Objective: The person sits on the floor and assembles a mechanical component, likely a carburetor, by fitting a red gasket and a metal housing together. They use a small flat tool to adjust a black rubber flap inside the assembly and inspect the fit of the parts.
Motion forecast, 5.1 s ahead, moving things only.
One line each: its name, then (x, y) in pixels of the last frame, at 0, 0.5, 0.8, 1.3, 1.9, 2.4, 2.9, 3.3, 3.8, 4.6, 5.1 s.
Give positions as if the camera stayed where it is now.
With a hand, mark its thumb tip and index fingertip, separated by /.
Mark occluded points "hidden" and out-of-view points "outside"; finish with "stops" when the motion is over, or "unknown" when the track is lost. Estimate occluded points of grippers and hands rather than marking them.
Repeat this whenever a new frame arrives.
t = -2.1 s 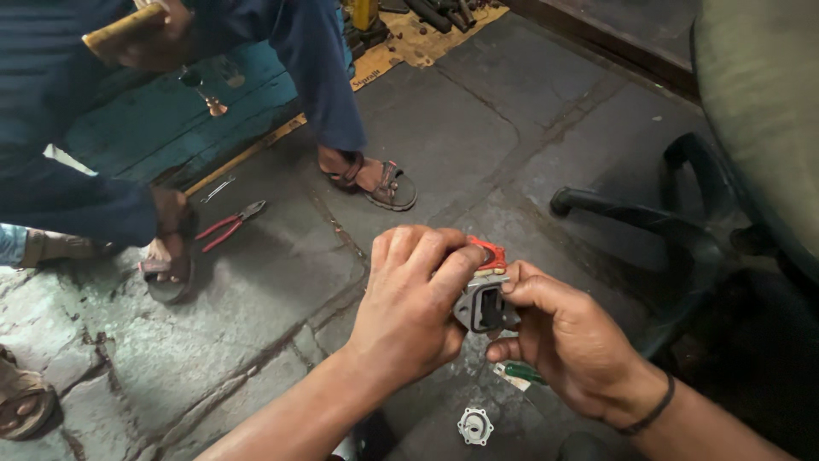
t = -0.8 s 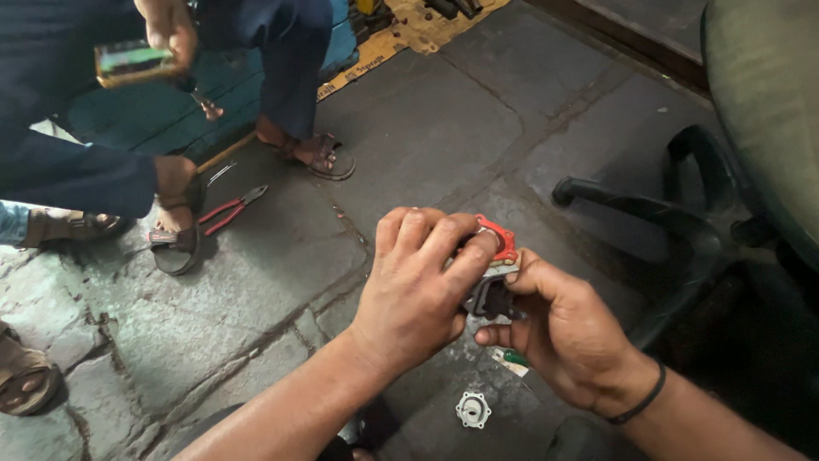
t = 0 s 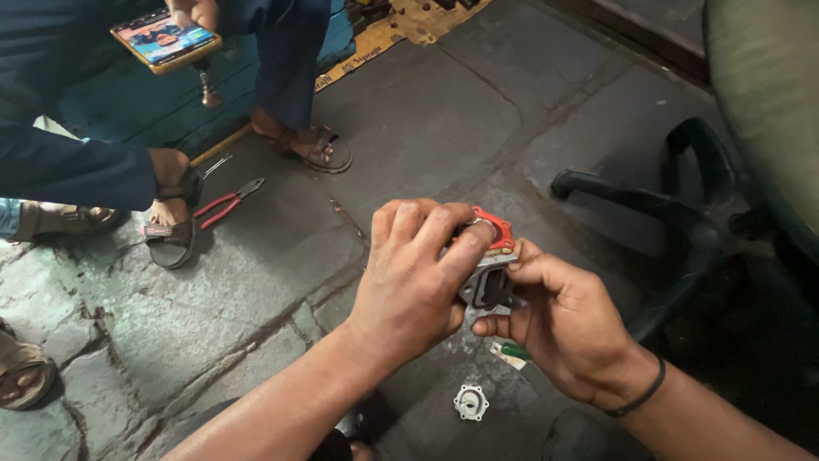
left hand: (473, 279)/(489, 231) (464, 273)/(482, 226) (472, 273)/(483, 225) (469, 272)/(485, 226) (471, 271)/(480, 226) (472, 268)/(482, 222) (464, 266)/(481, 224) (472, 271)/(481, 223) (471, 273)/(481, 224) (471, 266)/(483, 224) (466, 264)/(479, 223)
right hand: (519, 261)/(476, 254) (510, 261)/(480, 260) (508, 263)/(476, 254) (518, 265)/(472, 247) (508, 260)/(476, 257) (507, 266)/(476, 253) (517, 265)/(483, 255) (510, 265)/(481, 256) (503, 268)/(474, 255) (507, 275)/(472, 245) (511, 262)/(487, 254)

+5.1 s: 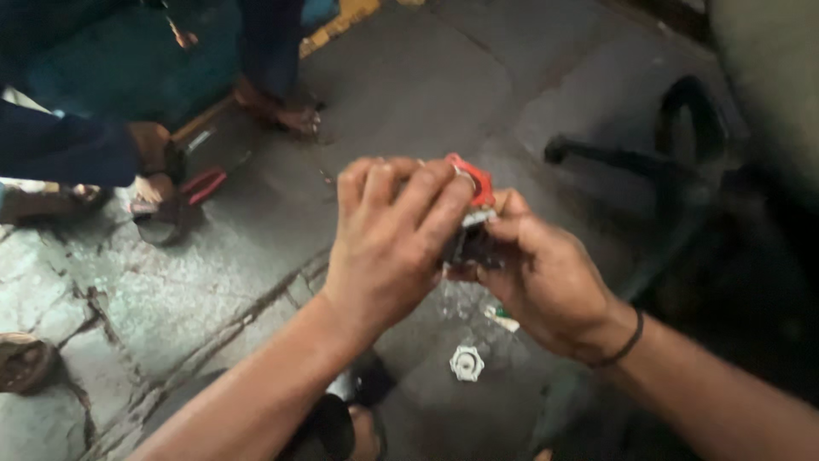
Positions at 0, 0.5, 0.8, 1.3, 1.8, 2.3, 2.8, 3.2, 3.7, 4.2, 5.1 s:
metal pump housing with red gasket: (468, 218) (471, 208) (469, 207) (469, 209) (471, 217) (472, 218) (475, 219) (475, 218) (477, 220) (476, 220) (416, 223)
black rubber sealing ring: hidden (468, 235) (468, 233) (467, 235) (470, 243) (471, 242) hidden hidden hidden hidden (420, 246)
left hand: (450, 224)/(462, 180) (448, 214)/(461, 178) (447, 221)/(460, 180) (446, 217)/(463, 175) (454, 227)/(466, 181) (454, 227)/(465, 182) (454, 226)/(468, 182) (455, 227)/(470, 182) (456, 224)/(470, 182) (456, 227)/(473, 180) (390, 238)/(412, 191)
right hand: (498, 222)/(472, 215) (500, 210)/(469, 207) (500, 210)/(467, 205) (499, 215)/(465, 203) (500, 224)/(463, 209) (506, 223)/(471, 213) (504, 228)/(469, 212) (505, 228)/(470, 211) (503, 231)/(472, 214) (503, 232)/(472, 210) (503, 312)/(507, 289)

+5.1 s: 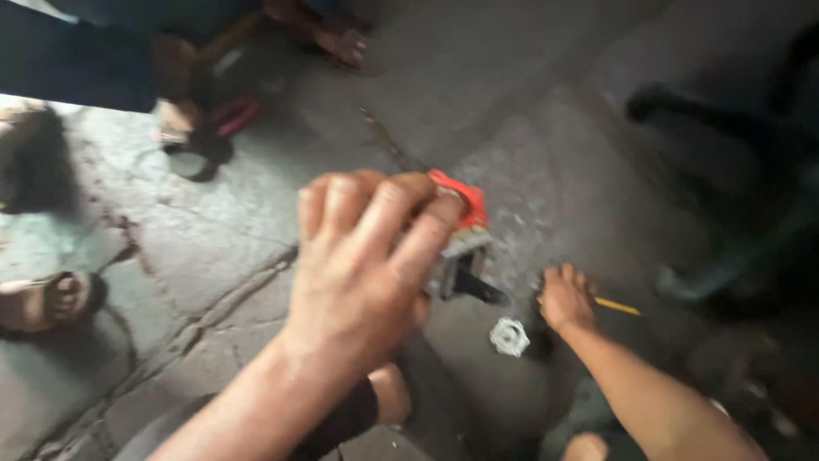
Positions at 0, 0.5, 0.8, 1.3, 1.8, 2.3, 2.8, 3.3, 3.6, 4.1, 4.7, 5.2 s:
metal pump housing with red gasket: (458, 241) (468, 248) (508, 253) (538, 277) (542, 280) (545, 283) (537, 280) (536, 269) (528, 280) (521, 267) (500, 242) (496, 238)
black rubber sealing ring: (461, 273) (473, 280) (506, 289) (536, 311) (539, 314) (544, 316) (531, 312) (545, 309) (555, 325) (581, 303) (586, 263) (601, 278)
flat metal blade with yellow paint: hidden hidden (578, 161) (590, 187) (610, 232) (652, 322) (592, 343) (613, 347) (641, 351) (705, 345) (707, 236) (729, 225)
left hand: (421, 253)/(457, 199) (426, 258)/(472, 208) (450, 263)/(508, 217) (498, 268)/(550, 228) (507, 270)/(549, 229) (514, 277)/(558, 231) (503, 274)/(551, 234) (496, 272)/(540, 225) (486, 289)/(545, 230) (476, 262)/(525, 227) (494, 274)/(493, 197) (494, 271)/(490, 196)
right hand: (540, 298)/(548, 274) (523, 276)/(525, 266) (603, 180)/(602, 151) (631, 314)/(631, 288) (619, 317)/(619, 292) (661, 332)/(664, 322) (592, 330)/(582, 303) (612, 334)/(611, 302) (604, 336)/(609, 307) (619, 297)/(663, 299) (639, 270)/(625, 221) (655, 251)/(635, 231)

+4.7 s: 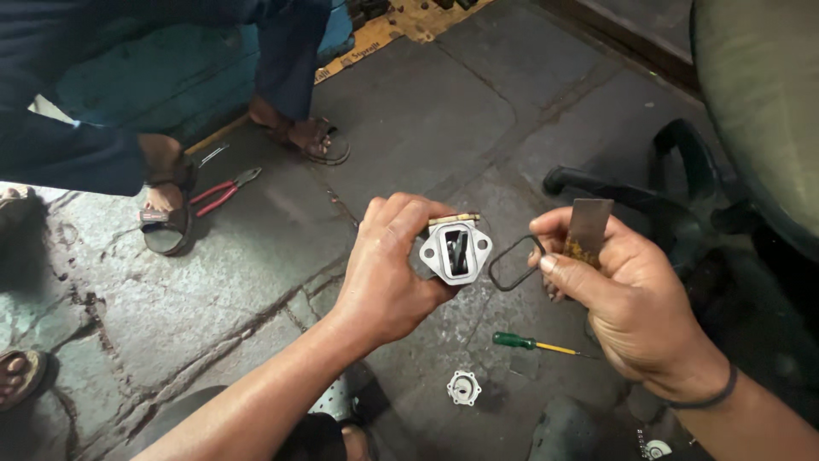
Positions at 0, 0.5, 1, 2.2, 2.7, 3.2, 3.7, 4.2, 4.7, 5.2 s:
metal pump housing with red gasket: (456, 250) (452, 247) (462, 257) (443, 233) (444, 235) (452, 236) (451, 240) (456, 246) stops
black rubber sealing ring: (517, 262) (528, 273) (510, 259) (488, 236) (483, 232) (475, 250) (476, 257) (471, 251) (464, 257) (468, 269)
flat metal blade with yellow paint: (586, 233) (597, 225) (591, 215) (536, 277) (533, 280) (517, 294) (532, 257) (536, 246) (524, 253) (526, 250)
left hand: (454, 277)/(448, 216) (453, 274)/(446, 215) (454, 282)/(457, 228) (432, 248)/(441, 198) (424, 254)/(438, 201) (429, 254)/(445, 202) (431, 258)/(443, 207) (431, 264)/(448, 213) (432, 269)/(448, 214) (444, 271)/(452, 218)
right hand: (550, 261)/(538, 231) (559, 248)/(545, 237) (545, 240)/(535, 225) (517, 258)/(499, 255) (513, 259)/(494, 253) (494, 275)/(482, 274) (504, 259)/(489, 264) (492, 264)/(494, 260) stops

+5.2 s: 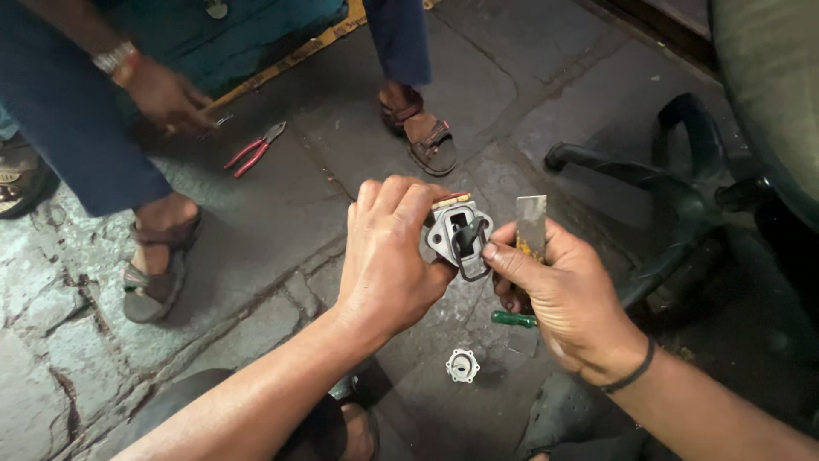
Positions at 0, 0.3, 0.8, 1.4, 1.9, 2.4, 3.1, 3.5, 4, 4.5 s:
metal pump housing with red gasket: (456, 232) (464, 238) (465, 242) (465, 246) (460, 241) (461, 244) (460, 241) (459, 238) (453, 233) (447, 227)
black rubber sealing ring: (471, 251) (476, 244) (474, 248) (476, 254) (470, 246) (471, 250) (470, 246) (468, 242) (460, 236) (453, 231)
flat metal blade with yellow paint: (531, 230) (535, 229) (536, 231) (533, 232) (525, 244) (524, 250) (523, 240) (524, 238) (516, 252) (507, 267)
left hand: (446, 254)/(454, 198) (448, 259)/(463, 202) (452, 259)/(466, 204) (451, 264)/(466, 210) (452, 257)/(460, 204) (448, 266)/(462, 210) (456, 263)/(458, 207) (458, 257)/(451, 206) (458, 253)/(444, 203) (452, 248)/(441, 198)
right hand: (492, 250)/(495, 246) (496, 247)/(508, 239) (492, 250)/(495, 229) (489, 242)/(490, 225) (495, 256)/(479, 224) (503, 267)/(471, 228) (477, 279)/(475, 220) (478, 279)/(478, 218) (480, 282)/(480, 229) (475, 289)/(475, 227)

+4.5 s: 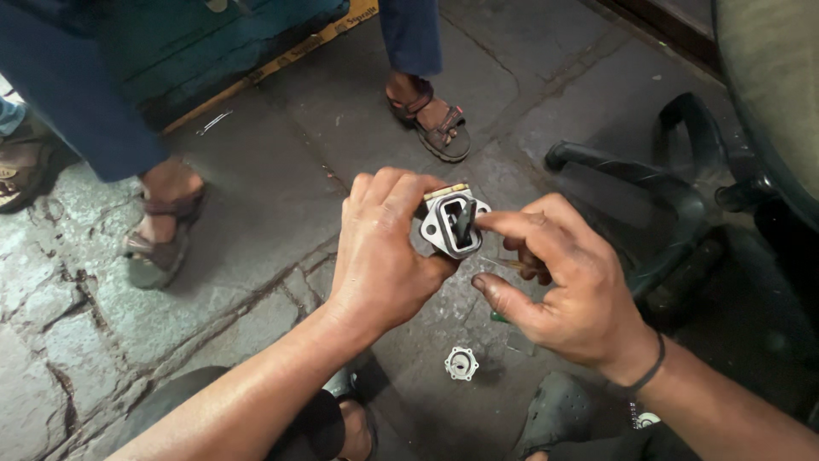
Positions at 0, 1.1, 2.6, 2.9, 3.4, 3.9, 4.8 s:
metal pump housing with red gasket: (452, 223) (461, 231) (468, 231) stops
black rubber sealing ring: (458, 227) (466, 235) (472, 237) stops
flat metal blade with yellow paint: (512, 264) (516, 286) (512, 314) (511, 315) (521, 312) (517, 320) (522, 311)
left hand: (456, 244)/(446, 194) (459, 258)/(452, 202) (465, 269)/(458, 204) stops
right hand: (480, 286)/(481, 223) (474, 272)/(493, 237) (484, 282)/(478, 259) (483, 285)/(482, 263) (481, 278)/(501, 261) (490, 289)/(488, 267) (487, 277)/(500, 261)

